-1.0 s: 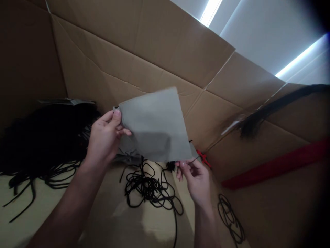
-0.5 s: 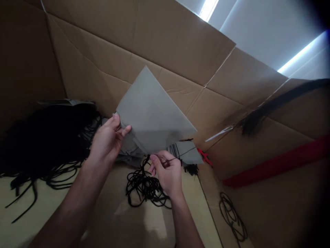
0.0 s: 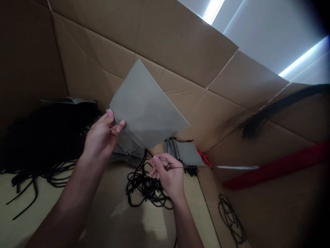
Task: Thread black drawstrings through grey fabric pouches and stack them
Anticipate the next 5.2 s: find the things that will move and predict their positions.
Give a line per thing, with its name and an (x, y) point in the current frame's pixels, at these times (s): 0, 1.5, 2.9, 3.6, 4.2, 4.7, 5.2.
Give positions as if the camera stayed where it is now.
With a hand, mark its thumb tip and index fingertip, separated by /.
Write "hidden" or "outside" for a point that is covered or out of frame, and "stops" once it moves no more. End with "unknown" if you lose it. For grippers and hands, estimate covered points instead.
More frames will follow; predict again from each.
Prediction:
grey fabric pouch: (145, 109) (161, 145) (145, 138) (140, 143) (129, 137) (125, 138) (148, 149)
black drawstring: (150, 153) (143, 124) (159, 136) (150, 135) (162, 139) (185, 154) (174, 152)
long metal threading needle: (212, 167) (164, 143) (146, 130) hidden hidden hidden hidden
left hand: (113, 111)/(115, 110) (150, 129)/(149, 132) (149, 132)/(152, 139) (145, 131)/(147, 138) (141, 128)/(142, 136) (135, 128)/(137, 136) (157, 145)/(166, 149)
right hand: (153, 157)/(152, 159) (180, 161)/(175, 169) (183, 152)/(179, 152) (180, 161)/(180, 155) (181, 154)/(176, 151) (238, 184)/(225, 185) (190, 155)/(187, 154)

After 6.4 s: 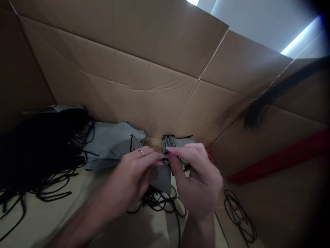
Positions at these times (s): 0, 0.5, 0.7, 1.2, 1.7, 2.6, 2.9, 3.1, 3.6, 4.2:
grey fabric pouch: (155, 172) (162, 178) (162, 179) (157, 168) (160, 165) (161, 169) (163, 170) (161, 179) (160, 165) (160, 163)
black drawstring: (165, 156) (166, 155) (161, 157) (169, 152) (170, 157) (163, 145) (164, 147) (166, 149) (169, 146) (171, 149)
left hand: (156, 160)/(164, 171) (160, 166)/(171, 169) (158, 165)/(170, 167) (160, 157)/(163, 166) (153, 152)/(166, 153) (156, 151)/(157, 155) (160, 153)/(163, 155) (158, 151)/(162, 153) (162, 151)/(163, 153) (159, 149)/(161, 153)
right hand: (173, 154)/(166, 154) (172, 154)/(168, 148) (170, 154)/(160, 154) (163, 155)/(167, 150) (188, 152)/(177, 158) (182, 156)/(169, 158) (178, 159)/(165, 159) (178, 157)/(164, 158) (176, 155)/(170, 157) (174, 157)/(169, 158)

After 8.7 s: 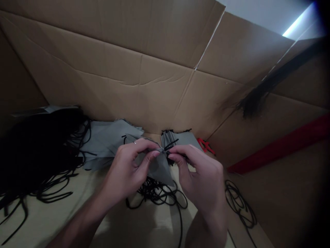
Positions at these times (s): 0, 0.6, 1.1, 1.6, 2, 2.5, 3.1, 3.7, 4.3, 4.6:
grey fabric pouch: (154, 164) (154, 164) (154, 164) (155, 164) (154, 164) (155, 164) (147, 192) (149, 179) (147, 171) (148, 179)
black drawstring: (169, 145) (170, 147) (170, 147) (170, 147) (170, 147) (170, 147) (165, 150) (164, 149) (166, 151) (163, 147)
left hand: (158, 151)/(161, 153) (157, 150)/(160, 154) (157, 151)/(160, 154) (157, 151)/(160, 155) (157, 150)/(161, 155) (158, 150)/(162, 156) (159, 150)/(157, 160) (158, 150)/(157, 159) (157, 156)/(161, 159) (153, 149)/(155, 154)
right hand: (175, 151)/(169, 156) (177, 152)/(169, 157) (177, 152)/(169, 157) (177, 152)/(169, 157) (177, 152)/(169, 157) (177, 153)/(168, 158) (165, 159)/(158, 163) (165, 157)/(161, 159) (168, 157)/(164, 161) (172, 156)/(170, 151)

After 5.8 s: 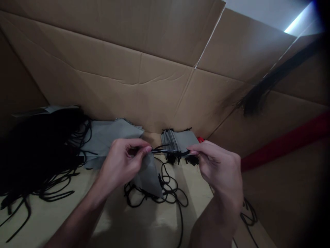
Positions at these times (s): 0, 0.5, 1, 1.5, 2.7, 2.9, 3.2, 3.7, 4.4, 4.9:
grey fabric pouch: (146, 174) (146, 165) (147, 180) (147, 177) (147, 178) (150, 177) (143, 168) (141, 167) (141, 166) (141, 164)
long metal threading needle: (173, 151) (175, 150) (176, 153) (175, 154) (206, 146) (196, 147) (181, 150) (172, 152) (178, 149) hidden
left hand: (150, 147)/(152, 152) (150, 145)/(154, 147) (155, 151)/(156, 152) (155, 152)/(155, 155) (154, 148)/(152, 155) (155, 149)/(155, 156) (147, 145)/(149, 150) (152, 146)/(155, 152) (149, 145)/(152, 152) (152, 147)/(157, 152)
right hand: (198, 149)/(187, 152) (201, 152)/(193, 155) (203, 151)/(196, 156) (202, 152)/(193, 156) (190, 149)/(178, 155) (175, 150)/(167, 156) (187, 147)/(180, 155) (174, 148)/(167, 156) (187, 147)/(174, 152) (166, 147)/(159, 152)

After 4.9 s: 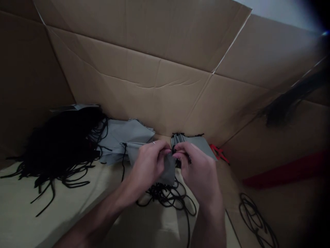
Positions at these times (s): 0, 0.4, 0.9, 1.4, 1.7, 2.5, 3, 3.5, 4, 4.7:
grey fabric pouch: (154, 164) (170, 150) (180, 170) (167, 152) (176, 169) (175, 174) (171, 167) (164, 165) (168, 173) (178, 187)
black drawstring: (174, 149) (159, 130) (196, 143) (172, 154) (173, 155) (173, 159) (174, 161) (174, 161) (173, 164) (180, 174)
long metal threading needle: hidden hidden hidden hidden hidden hidden hidden hidden (181, 157) (187, 163)
left hand: (166, 149)/(170, 155) (181, 162)/(176, 167) (177, 158)/(181, 148) (158, 151)/(166, 151) (165, 153)/(175, 153) (164, 152)/(172, 155) (157, 158)/(171, 155) (155, 158)/(169, 158) (164, 156)/(169, 161) (170, 158)/(192, 153)
right hand: (180, 151)/(172, 155) (203, 141)/(200, 139) (184, 147)/(186, 143) (184, 149)/(179, 146) (179, 150)/(177, 151) (178, 151)/(178, 145) (178, 152)/(174, 153) (177, 152)/(172, 155) (186, 148)/(182, 155) (180, 146)/(177, 149)

